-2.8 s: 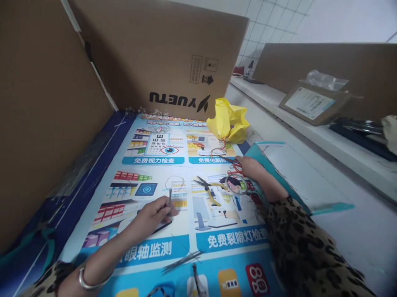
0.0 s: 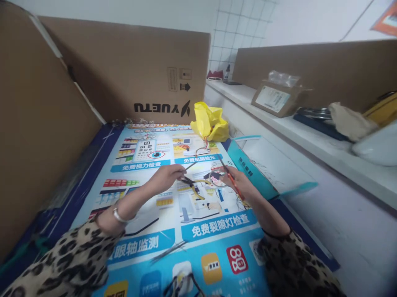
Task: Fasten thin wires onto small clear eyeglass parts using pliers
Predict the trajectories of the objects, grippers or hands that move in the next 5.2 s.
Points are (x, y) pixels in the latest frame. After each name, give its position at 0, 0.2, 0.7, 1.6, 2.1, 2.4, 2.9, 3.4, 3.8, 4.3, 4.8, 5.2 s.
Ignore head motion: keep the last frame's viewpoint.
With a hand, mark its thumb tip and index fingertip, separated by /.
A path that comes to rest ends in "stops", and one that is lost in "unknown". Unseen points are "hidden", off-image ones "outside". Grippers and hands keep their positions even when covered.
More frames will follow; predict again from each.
red-handled scissors: (231, 178) (206, 170) (189, 165) (195, 165) stops
bundle of short thin wires: (190, 167) (161, 184) (159, 191) (161, 202) (160, 208) stops
left hand: (180, 174)/(186, 177) (160, 194)/(164, 196) (156, 202)/(161, 203) (151, 210)/(154, 208) (151, 215)/(154, 214) (144, 209)/(147, 211) (148, 208)/(148, 211) (157, 190)/(158, 192) (156, 185)/(160, 185) (161, 180)/(161, 182) stops
right hand: (220, 177)/(217, 171) (206, 173)/(204, 166) (192, 167)/(189, 164) (169, 202)/(165, 198) (170, 209)/(170, 212) (171, 207)/(171, 210) (171, 200)/(169, 202) (175, 185)/(171, 187) (166, 183)/(166, 182) stops

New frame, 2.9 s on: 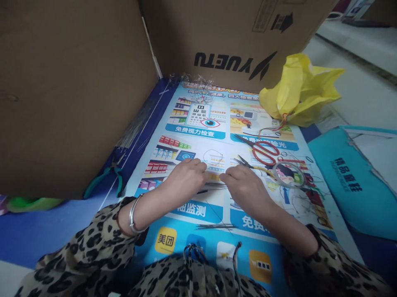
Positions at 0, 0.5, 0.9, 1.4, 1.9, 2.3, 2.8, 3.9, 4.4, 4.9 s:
yellow-handled needle-nose pliers: (247, 165) (247, 165) (247, 165) (247, 165) (247, 165) (247, 165) (247, 165) (238, 161) (233, 163) (232, 164)
thin wire ring piece: (214, 159) (220, 159) (221, 157) (221, 158) (222, 158) (222, 157) (220, 159) (216, 153) (217, 157) (216, 157)
left hand: (202, 178)/(201, 181) (212, 162)/(212, 164) (212, 157)/(216, 158) (224, 154)/(221, 156) (223, 155)/(221, 157) (223, 157)/(220, 158) (219, 155)/(216, 160) (212, 143)/(205, 147) (212, 147)/(205, 149) (214, 150)/(208, 152)
right hand: (228, 179)/(222, 180) (232, 163)/(226, 165) (225, 159)/(224, 158) (228, 156)/(228, 155) (228, 156)/(228, 155) (225, 158)/(227, 156) (221, 160)/(221, 158) (240, 167)/(238, 165) (234, 165)/(235, 158) (234, 165)/(233, 160)

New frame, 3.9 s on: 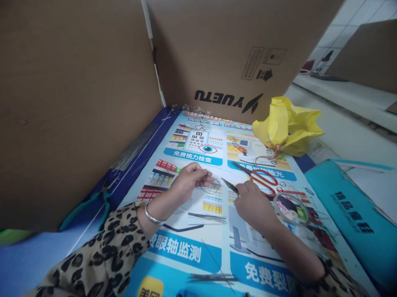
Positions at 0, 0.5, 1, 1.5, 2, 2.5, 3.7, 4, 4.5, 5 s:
yellow-handled needle-nose pliers: (236, 190) (230, 192) (228, 193) (228, 194) (228, 194) (230, 197) (224, 199) stops
thin wire ring piece: (213, 181) (214, 185) (213, 185) (213, 186) (212, 186) (217, 187) stops
left hand: (209, 171)/(201, 174) (209, 174)/(202, 176) (211, 177)/(205, 179) (212, 179)/(206, 181) (213, 178)/(207, 180) (215, 181)/(215, 187) (218, 184)/(213, 187) stops
right hand: (238, 197)/(237, 195) (232, 195)/(233, 188) (232, 195)/(231, 189) (234, 196)/(231, 190) (236, 195)/(230, 190) (228, 200)/(229, 198) (235, 199)/(226, 193) stops

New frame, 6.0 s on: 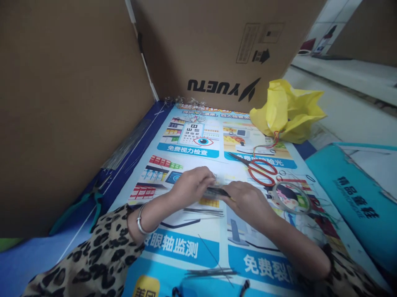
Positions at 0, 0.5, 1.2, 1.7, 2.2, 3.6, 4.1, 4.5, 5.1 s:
yellow-handled needle-nose pliers: (223, 192) (229, 184) (229, 184) (229, 182) (240, 174) (237, 175) stops
thin wire ring piece: (215, 183) (211, 178) (211, 178) (211, 176) (216, 171) (214, 173) stops
left hand: (211, 178)/(213, 183) (210, 175)/(209, 180) (211, 178)/(210, 181) (211, 175)/(210, 180) (211, 173)/(213, 172) (212, 169)/(210, 173) (214, 173)/(210, 175) (213, 173)/(212, 172) (214, 173)/(213, 171)
right hand: (222, 196)/(223, 192) (226, 187)/(227, 182) (227, 186)/(228, 183) (228, 184)/(230, 181) (235, 176)/(237, 175) stops

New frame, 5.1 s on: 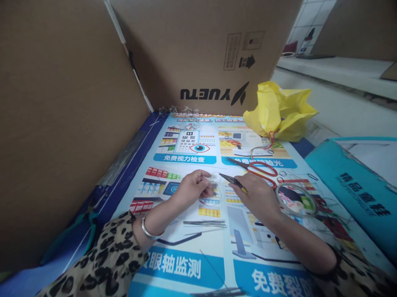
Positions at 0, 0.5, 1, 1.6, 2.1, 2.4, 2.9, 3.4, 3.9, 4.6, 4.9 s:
thin wire ring piece: (213, 182) (211, 181) (212, 183) (212, 186) (213, 186) (212, 186) (210, 195) (211, 195) stops
left hand: (211, 181)/(211, 178) (207, 178)/(210, 175) (209, 180)/(213, 178) (213, 181)/(213, 185) (213, 182)/(212, 187) (211, 182)/(214, 181) (201, 204)/(210, 186) (202, 199)/(209, 187) (205, 191)/(207, 189) (207, 205)/(214, 185) (208, 206)/(213, 187)

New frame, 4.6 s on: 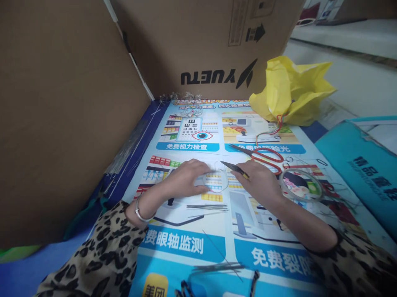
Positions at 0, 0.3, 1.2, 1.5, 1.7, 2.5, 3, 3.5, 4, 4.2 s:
thin wire ring piece: (216, 180) (216, 181) (218, 180) (219, 177) (218, 177) (222, 173) (220, 175) (219, 177) hidden hidden
left hand: (209, 191)/(216, 172) (211, 191)/(215, 173) (210, 185)/(213, 175) (211, 181)/(212, 174) (212, 178)/(211, 174) (216, 174)/(211, 173) (216, 176)/(210, 177) (215, 176)/(214, 179) (216, 174)/(215, 175) (217, 172)/(217, 173)
right hand: (234, 171)/(236, 170) (234, 171)/(236, 170) (234, 172)/(236, 171) (234, 173)/(236, 172) (233, 172)/(236, 172) (235, 172)/(237, 172) (235, 172)/(237, 173) (238, 172)/(239, 173) (240, 171)/(242, 170) (249, 168)/(245, 168)

